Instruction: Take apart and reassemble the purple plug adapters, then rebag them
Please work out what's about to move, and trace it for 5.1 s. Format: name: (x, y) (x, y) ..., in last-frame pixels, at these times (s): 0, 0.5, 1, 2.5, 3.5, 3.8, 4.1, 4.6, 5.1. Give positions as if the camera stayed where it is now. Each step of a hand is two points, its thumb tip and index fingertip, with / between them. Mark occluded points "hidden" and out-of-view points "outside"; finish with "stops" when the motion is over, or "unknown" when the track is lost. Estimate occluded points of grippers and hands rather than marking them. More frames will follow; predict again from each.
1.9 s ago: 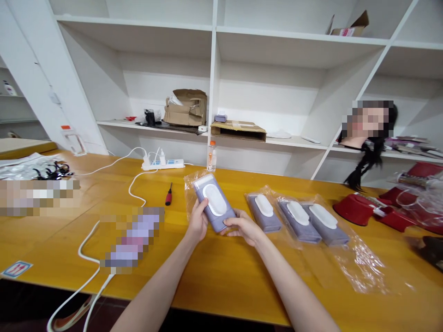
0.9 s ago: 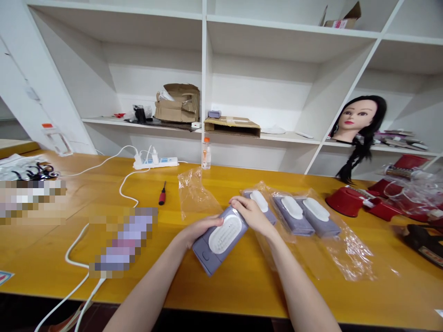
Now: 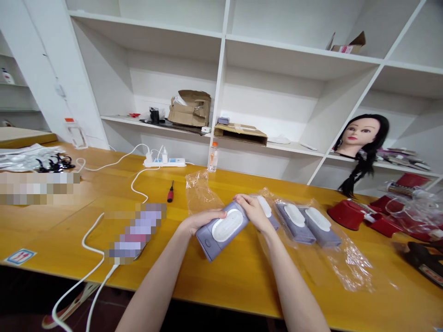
purple adapter body: (222, 230) (219, 232) (211, 215) (221, 244) (223, 247) (218, 230) (200, 206) (205, 209) (219, 230)
clear plastic cap: (240, 204) (249, 199) hidden (226, 213) stops
small white roller: hidden (240, 212) (222, 187) (243, 220) (241, 216) (245, 201) hidden hidden hidden
white oval insert: (227, 225) (222, 227) (209, 209) (224, 239) (226, 241) (218, 223) (194, 199) (202, 202) (222, 224)
left hand: (228, 216)/(232, 216) (224, 218)/(230, 218) (208, 199)/(222, 203) (227, 217)/(231, 225) (230, 217)/(231, 227) (216, 201)/(223, 209) (189, 189)/(204, 189) (194, 192)/(203, 191) (221, 204)/(225, 210)
right hand: (237, 198)/(232, 201) (252, 191)/(247, 191) (225, 213)/(224, 198) (233, 211)/(236, 218) (235, 208)/(240, 218) (249, 189)/(243, 200) unknown

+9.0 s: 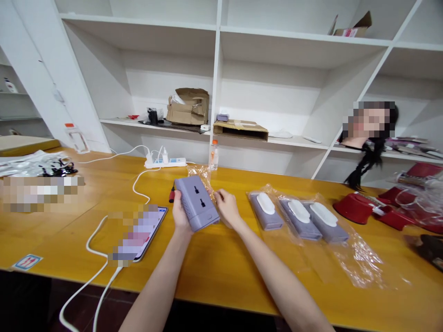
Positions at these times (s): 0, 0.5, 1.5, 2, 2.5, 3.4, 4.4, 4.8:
purple adapter body: (197, 202) (211, 208) (215, 202) (210, 203) (210, 200) (213, 204) (204, 203) (204, 202)
purple end cap: hidden hidden (229, 221) (223, 224) (224, 220) (222, 226) (224, 220) (221, 218)
left hand: (177, 189)/(198, 183) (194, 195)/(213, 186) (230, 205)/(205, 190) unknown
right hand: (215, 194)/(210, 198) (218, 237)/(213, 219) (223, 229)/(225, 215) (219, 227)/(221, 213) (218, 227)/(223, 215) (217, 236)/(217, 211) (219, 225)/(224, 205) (219, 219)/(223, 213)

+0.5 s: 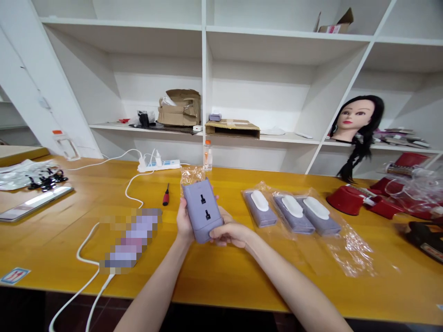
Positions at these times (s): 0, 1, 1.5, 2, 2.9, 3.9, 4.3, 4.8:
purple adapter body: (203, 208) (207, 202) (202, 203) (202, 200) (204, 203) (196, 203) (196, 202) (203, 198)
purple end cap: hidden (222, 220) (216, 223) (218, 219) (215, 225) (216, 219) (214, 217) (216, 222)
left hand: (185, 196)/(204, 186) (222, 204)/(197, 191) unknown
right hand: (211, 237)/(206, 219) (217, 228)/(219, 214) (213, 227)/(214, 212) (212, 227)/(217, 214) (211, 235)/(210, 210) (212, 225)/(217, 205) (213, 218)/(216, 213) (216, 225)/(217, 214)

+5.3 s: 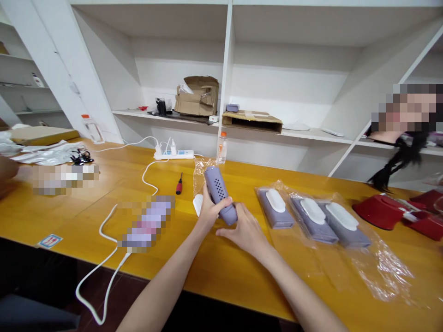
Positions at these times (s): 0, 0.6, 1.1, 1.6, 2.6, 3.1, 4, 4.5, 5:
purple adapter body: (219, 192) (211, 195) (193, 188) (209, 168) (208, 183) (206, 187) stops
purple adapter body with white oval insert: (275, 207) (275, 207) (275, 207) (275, 207) (275, 207) (275, 207) (281, 219) (382, 264) (306, 232)
purple end cap: (230, 217) (229, 214) (242, 210) (244, 195) (235, 198) stops
clear plastic bag: (277, 186) (277, 186) (277, 186) (277, 186) (277, 186) (277, 186) (257, 183) (268, 192) (272, 197)
clear plastic cap: hidden hidden hidden hidden hidden hidden hidden (327, 213) (281, 203)
left hand: (229, 197)/(219, 183) (218, 193)/(213, 191) (197, 180)/(195, 179) (216, 179)/(199, 161) (221, 196)/(218, 187) (251, 222)/(257, 213) (256, 190)/(258, 188) (268, 189)/(266, 188) (280, 215)/(280, 207)
right hand: (221, 225)/(228, 206) (219, 225)/(228, 206) (234, 217)/(240, 202) (234, 198)/(245, 190) (265, 214)/(265, 211) (294, 248)/(287, 223) (276, 241)/(293, 222) (410, 325)/(430, 291) (331, 270)/(345, 248)

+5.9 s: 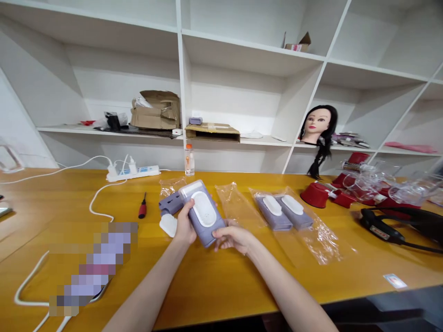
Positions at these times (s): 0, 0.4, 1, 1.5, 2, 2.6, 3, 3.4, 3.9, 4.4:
purple adapter body with white oval insert: (203, 213) (203, 215) (209, 232) (214, 247) (200, 227) (215, 255) (212, 255) (214, 252) (200, 229) (197, 228)
clear plastic cap: (192, 189) (196, 190) (223, 200) (244, 202) (242, 211) hidden hidden hidden hidden hidden
small white roller: hidden hidden hidden (236, 220) (207, 194) (226, 217) (226, 217) (233, 209) (222, 218) (221, 218)
left hand: (196, 200)/(206, 196) (199, 203)/(207, 197) (207, 217)/(209, 211) (217, 229)/(229, 235) (195, 208)/(211, 209) (216, 230)/(227, 233) (215, 221)/(228, 237) (217, 219)/(230, 230) (196, 203)/(212, 206) (196, 202)/(211, 207)
right hand: (213, 236)/(211, 231) (214, 240)/(214, 235) (239, 204)/(228, 196) (252, 194)/(243, 193) (233, 213)/(239, 201) (222, 215)/(221, 222) (221, 212)/(217, 218) (235, 198)/(229, 205) (219, 216)/(223, 213) (219, 216)/(225, 211)

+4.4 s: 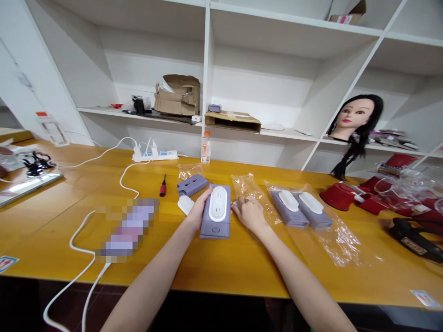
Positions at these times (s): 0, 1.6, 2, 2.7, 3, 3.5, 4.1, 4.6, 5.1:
purple adapter body with white oval insert: (217, 210) (221, 208) (219, 208) (217, 204) (205, 191) (195, 189) (215, 202) (217, 204) (224, 209)
purple end cap: hidden (227, 232) (226, 232) (225, 233) (215, 241) (248, 206) (273, 199) (267, 208) (272, 206)
right hand: (233, 205)/(240, 201) (224, 234)/(229, 230) (223, 235)/(230, 232) (221, 252)/(224, 237) (209, 262)/(211, 242) (245, 204)/(248, 205) (268, 197)/(273, 194) (263, 193)/(262, 189) (234, 192)/(230, 196)

